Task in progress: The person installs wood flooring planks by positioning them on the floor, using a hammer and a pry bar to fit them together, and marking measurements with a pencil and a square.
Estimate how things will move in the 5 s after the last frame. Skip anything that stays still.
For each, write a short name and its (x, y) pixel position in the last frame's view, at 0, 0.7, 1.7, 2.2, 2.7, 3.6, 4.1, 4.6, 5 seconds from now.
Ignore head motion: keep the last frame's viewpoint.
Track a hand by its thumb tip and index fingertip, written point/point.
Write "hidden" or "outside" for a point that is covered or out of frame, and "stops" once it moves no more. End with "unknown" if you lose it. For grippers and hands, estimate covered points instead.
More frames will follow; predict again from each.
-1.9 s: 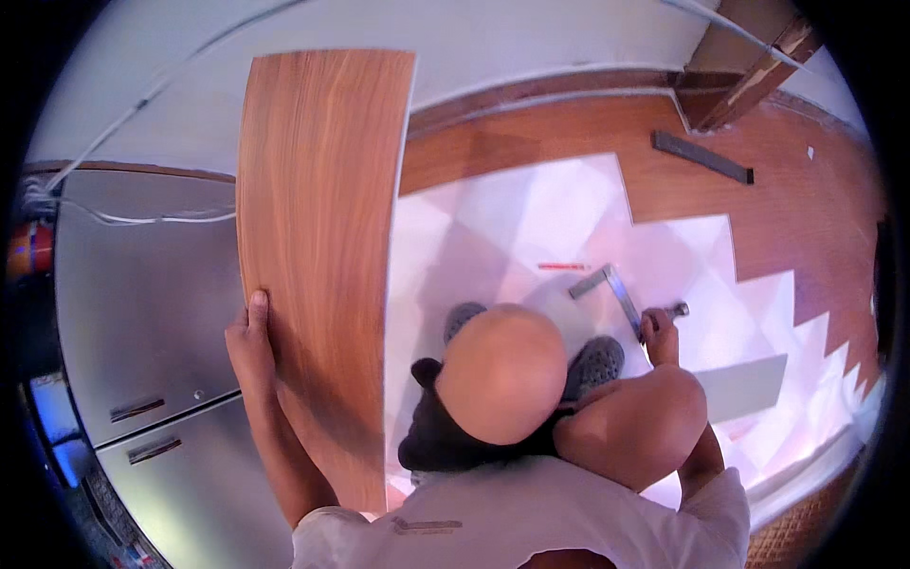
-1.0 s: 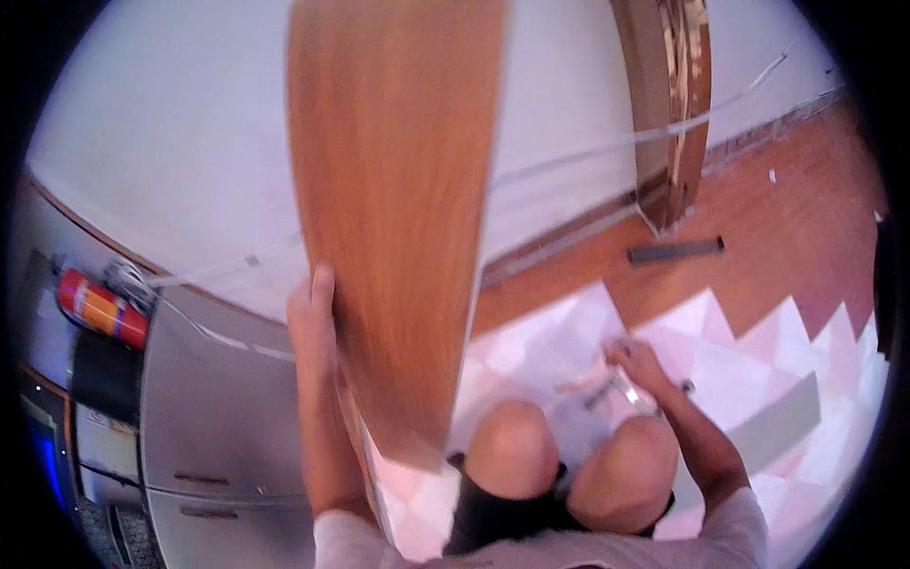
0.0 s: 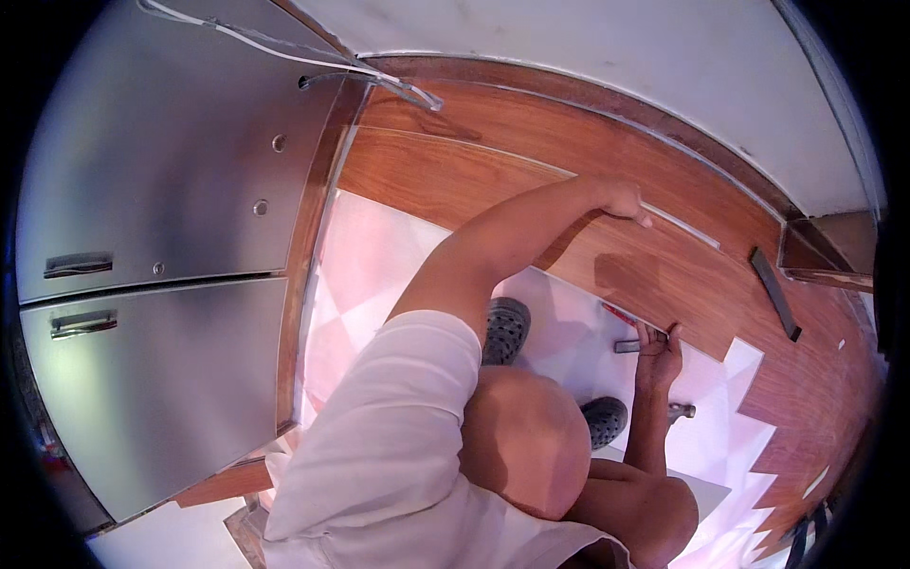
wood flooring plank: (569, 235) (569, 245) (568, 222) (567, 220) (568, 222) (571, 215) (568, 213) (550, 214) (541, 221)
left hand: (648, 229)/(629, 213) (452, 239)/(461, 243) (411, 199)/(422, 192) (409, 196)/(419, 189) (406, 197)/(417, 189) (402, 194)/(415, 186) (405, 192)/(417, 185) (409, 216)/(418, 210) (456, 217)/(459, 228)
right hand: (681, 328)/(671, 311) (649, 312)/(642, 303) (659, 294)/(641, 305) (661, 294)/(639, 306) (661, 294)/(638, 306) (660, 290)/(638, 305) (659, 289)/(636, 305) (632, 298)/(636, 302) (677, 313)/(661, 326)

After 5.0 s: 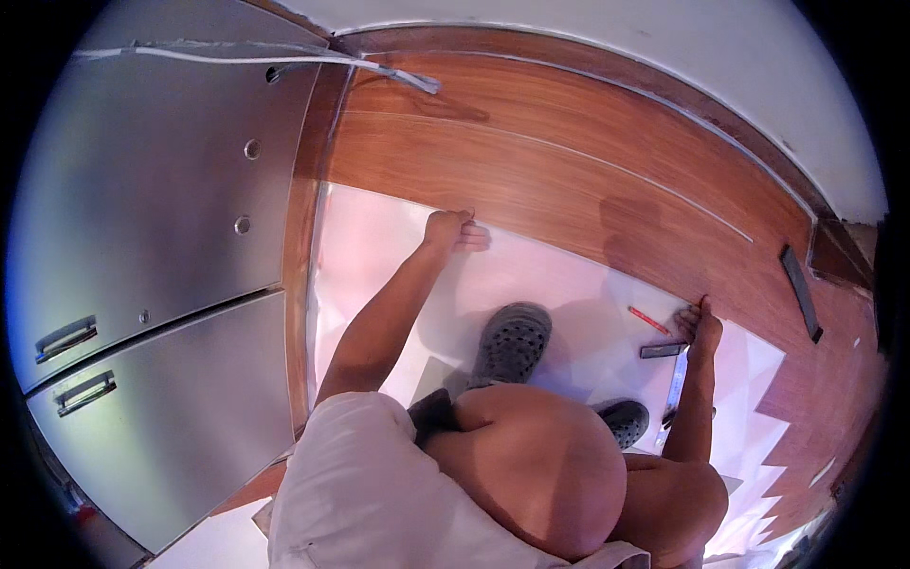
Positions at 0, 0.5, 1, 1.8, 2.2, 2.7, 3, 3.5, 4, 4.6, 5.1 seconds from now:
wood flooring plank: (562, 203) (548, 192) (586, 215) (587, 217) (545, 195) (556, 197) (546, 197) (538, 191) (533, 191) (531, 195) (537, 197)
claw hammer: (670, 420) (670, 420) (670, 420) (670, 420) (670, 420) (657, 430) (668, 427) (694, 359) stops
left hand: (469, 207)/(474, 218) (465, 196)/(447, 167) (369, 203)/(373, 207) (356, 185)/(359, 193) (388, 180)/(392, 184) (409, 181)/(413, 183) (390, 174)/(394, 179) (385, 174)/(390, 181) (382, 175)/(386, 184) (381, 175)/(387, 185) (389, 179)/(396, 186)
right hand: (707, 295)/(691, 308) (707, 294)/(691, 306) (694, 325)/(702, 318) (707, 311)/(725, 299) (678, 431)/(695, 427) (660, 427)/(678, 423) (670, 416)/(687, 407) (690, 365)/(696, 345) stops

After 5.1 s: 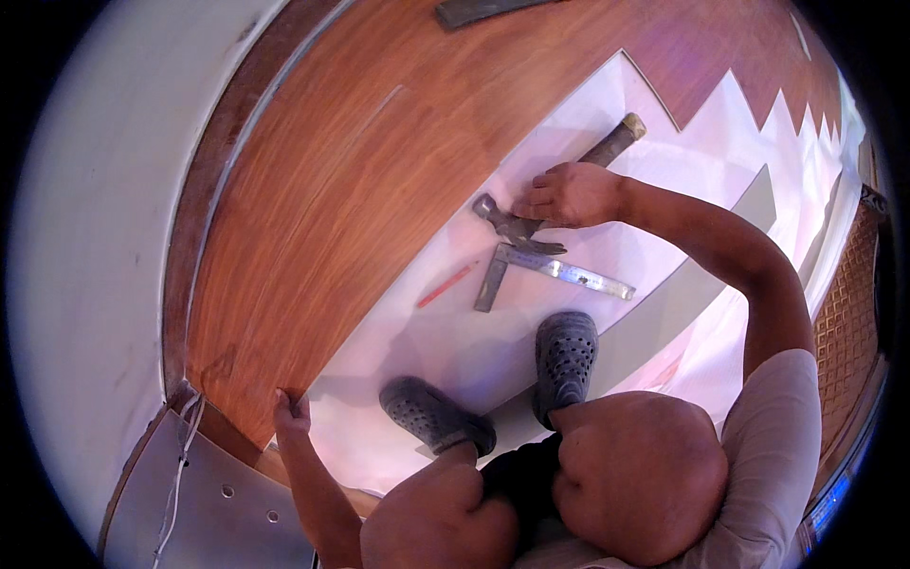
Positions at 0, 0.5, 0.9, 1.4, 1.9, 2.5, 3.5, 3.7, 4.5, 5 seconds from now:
wood flooring plank: (341, 256) (347, 258) (343, 259) (355, 251) (347, 252) (348, 253) (318, 277) (310, 288) (310, 307) (311, 310)
claw hammer: (552, 199) (543, 200) (542, 198) (549, 204) (539, 198) (533, 206) (542, 204) stops
left hand: (275, 389)/(283, 384) (285, 380)/(289, 377) (280, 373)/(288, 374) (282, 385)/(290, 382) (275, 382)/(284, 382) (276, 384)/(287, 382) (288, 362)/(291, 359) (295, 370)/(300, 366) (296, 382)/(279, 353) (295, 379)/(280, 353)
right hand: (548, 227)/(519, 206) (550, 221)/(516, 200) (548, 216)/(514, 196) (552, 219)/(521, 207) (549, 224)/(516, 209) (543, 228)/(512, 214) (412, 250)/(425, 254) (398, 235)/(410, 240) (402, 234)/(419, 246) (409, 241)/(426, 259)

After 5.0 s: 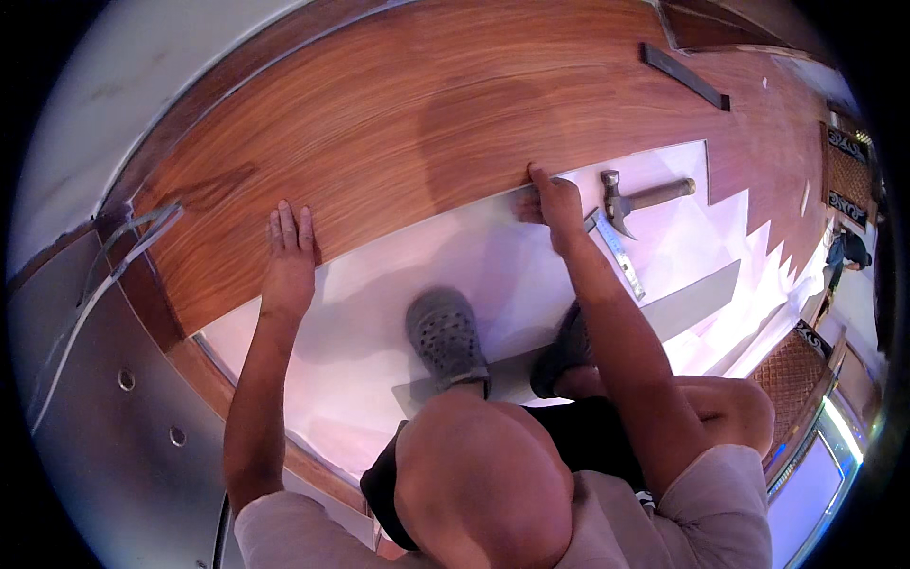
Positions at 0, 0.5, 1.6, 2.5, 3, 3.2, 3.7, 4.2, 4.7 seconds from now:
wood flooring plank: (391, 174) (426, 160) (425, 155) (423, 159) (415, 158) (412, 158) (412, 160) (422, 157) (425, 159)
claw hammer: (644, 198) (638, 201) (640, 201) (621, 207) (567, 232) (561, 233) (551, 225) (606, 216) (607, 211)
left hand: (299, 249)/(304, 207) (282, 264)/(293, 212) (274, 261)/(287, 213) (283, 258)/(290, 211) unknown
right hand: (536, 167)/(531, 190) (649, 213)/(640, 193) (630, 217)/(632, 202) (611, 221)/(611, 202) (556, 252)/(555, 227) (546, 254)/(541, 228) (538, 248)/(533, 224) (592, 235)/(591, 215) (593, 230)/(595, 210)

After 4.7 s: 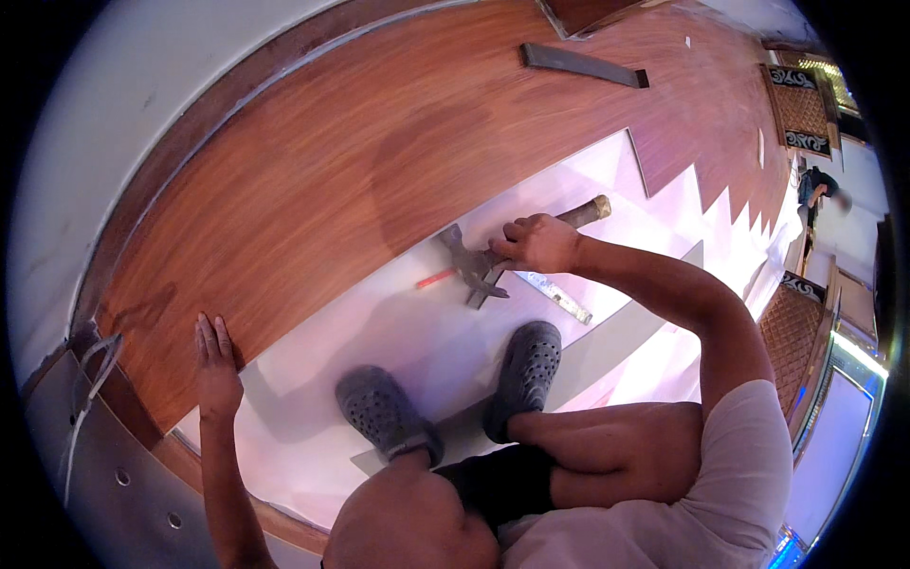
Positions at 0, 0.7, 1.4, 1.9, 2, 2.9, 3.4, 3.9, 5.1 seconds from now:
claw hammer: (512, 249) (471, 282) (412, 315) (460, 316) (463, 318) (455, 316) stops
dark flat pry bar: (586, 65) (586, 65) (586, 65) (586, 65) (586, 65) (586, 65) (584, 61) (454, 90) (453, 94)
left hand: (218, 364)/(213, 319) (225, 358)/(218, 316) (236, 346)/(227, 306) (240, 344)/(228, 310) (232, 352)/(215, 318) (266, 280)/(236, 251) (288, 226)/(271, 200) (285, 235)/(276, 207) (286, 236)/(275, 209)
right hand: (504, 271)/(502, 249) (465, 303)/(459, 279) (412, 329)/(405, 304) (455, 327)/(448, 304) (461, 329)/(455, 305) (479, 225)/(480, 220) (581, 75)/(562, 37) (438, 97)/(425, 45) (426, 81)/(429, 39)

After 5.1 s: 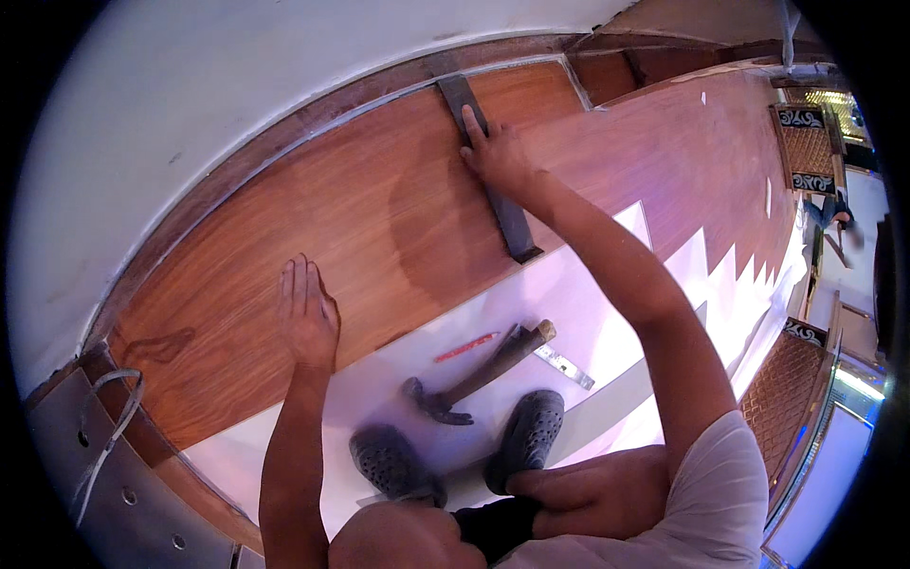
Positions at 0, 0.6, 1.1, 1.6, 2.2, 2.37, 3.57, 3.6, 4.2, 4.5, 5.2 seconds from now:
claw hammer: (473, 381) (473, 381) (555, 337) (570, 207) (571, 202) (571, 204) (541, 218) (551, 224) (608, 294) (612, 300) (607, 295)
left hand: (321, 292)/(313, 265) (359, 263)/(358, 234) (463, 179)/(485, 149) (461, 179)/(484, 147) (460, 182)/(482, 150) (460, 180)/(483, 151) (428, 217)/(429, 181) (412, 230)/(412, 193) (358, 270)/(351, 239) (349, 291)/(337, 259) (295, 362)/(260, 330)
right hand: (466, 152)/(472, 108) (495, 372)/(483, 354) (546, 350)/(538, 331) (559, 204)/(545, 191) (557, 204)/(545, 193) (557, 208)/(544, 193) (550, 231)/(557, 211) (553, 237)/(561, 217) (589, 297)/(604, 298) (598, 294)/(609, 286) (470, 295)/(447, 259)

